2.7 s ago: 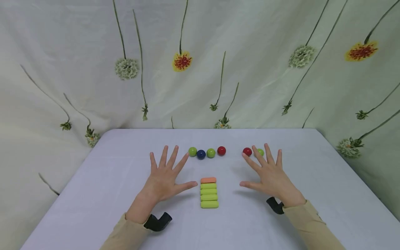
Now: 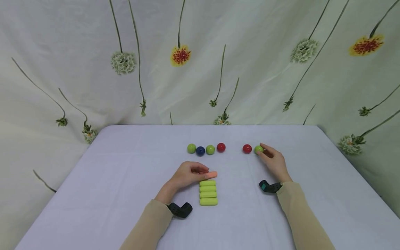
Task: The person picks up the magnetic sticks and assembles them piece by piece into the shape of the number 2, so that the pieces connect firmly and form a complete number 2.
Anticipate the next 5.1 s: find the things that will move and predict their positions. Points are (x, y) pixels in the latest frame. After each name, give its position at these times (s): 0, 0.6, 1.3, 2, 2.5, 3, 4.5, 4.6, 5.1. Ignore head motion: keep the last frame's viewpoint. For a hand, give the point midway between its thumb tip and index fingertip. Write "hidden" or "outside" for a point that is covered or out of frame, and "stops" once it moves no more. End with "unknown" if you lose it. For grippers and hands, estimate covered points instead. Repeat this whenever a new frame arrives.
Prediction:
orange magnetic stick: (209, 175) (212, 170) (219, 159) (217, 161) (218, 162) stops
green magnetic ball: (259, 150) (265, 149) (246, 149) (234, 161) stops
left hand: (201, 173) (203, 167) (209, 156) (207, 158) (208, 159) (209, 159) (194, 149) (189, 146) (183, 143)
right hand: (251, 148) (255, 146) (237, 147) (225, 159) stops

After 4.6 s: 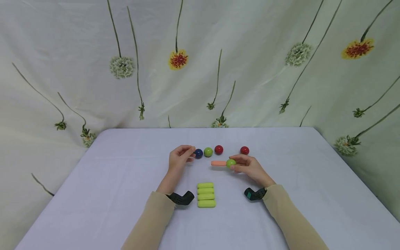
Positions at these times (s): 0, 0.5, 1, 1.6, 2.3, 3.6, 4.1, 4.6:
green magnetic ball: (190, 151) (190, 151) (189, 151) (186, 151) (198, 160) (204, 166) stops
left hand: (187, 148) (181, 145) (183, 150) (180, 149) (191, 158) (198, 164) stops

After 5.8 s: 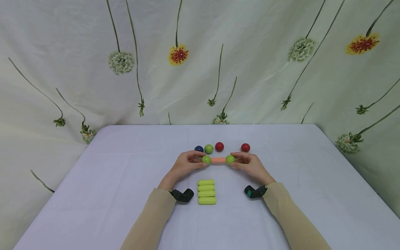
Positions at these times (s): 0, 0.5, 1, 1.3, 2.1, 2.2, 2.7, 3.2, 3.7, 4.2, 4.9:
yellow-green magnetic stick: (206, 183) (206, 183) (206, 183) (206, 183) (206, 183) (206, 183) (206, 183) (207, 181) (208, 179) (212, 172) (223, 171)
right hand: (223, 159) (223, 159) (223, 157) (222, 156) (203, 174) (201, 175) (200, 178) (201, 177) (202, 176) (207, 170) (216, 170)

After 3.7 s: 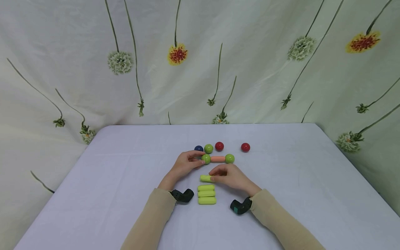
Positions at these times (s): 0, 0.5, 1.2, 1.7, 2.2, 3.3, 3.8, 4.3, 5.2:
yellow-green magnetic stick: (208, 178) (212, 171) (222, 171) (228, 172) (230, 171) (233, 170) stops
right hand: (202, 176) (206, 170) (216, 169) (221, 169) (223, 168) (225, 167) stops

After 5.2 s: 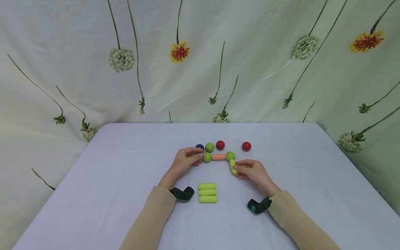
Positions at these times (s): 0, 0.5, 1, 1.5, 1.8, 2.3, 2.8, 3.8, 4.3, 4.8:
blue magnetic ball: (199, 147) (199, 147) (199, 149) (196, 147) (198, 147) (211, 158) (223, 174) (225, 177) stops
left hand: (195, 153) (189, 147) (192, 148) (189, 147) (191, 146) (204, 157) (215, 173) stops

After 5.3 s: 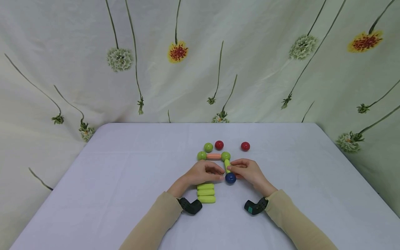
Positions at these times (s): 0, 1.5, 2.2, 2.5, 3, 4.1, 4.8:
yellow-green magnetic stick: (206, 187) (206, 186) (209, 182) (211, 178) (215, 178) stops
left hand: (216, 175) (204, 183) (205, 180) (208, 177) stops
right hand: (222, 165) (222, 176) stops

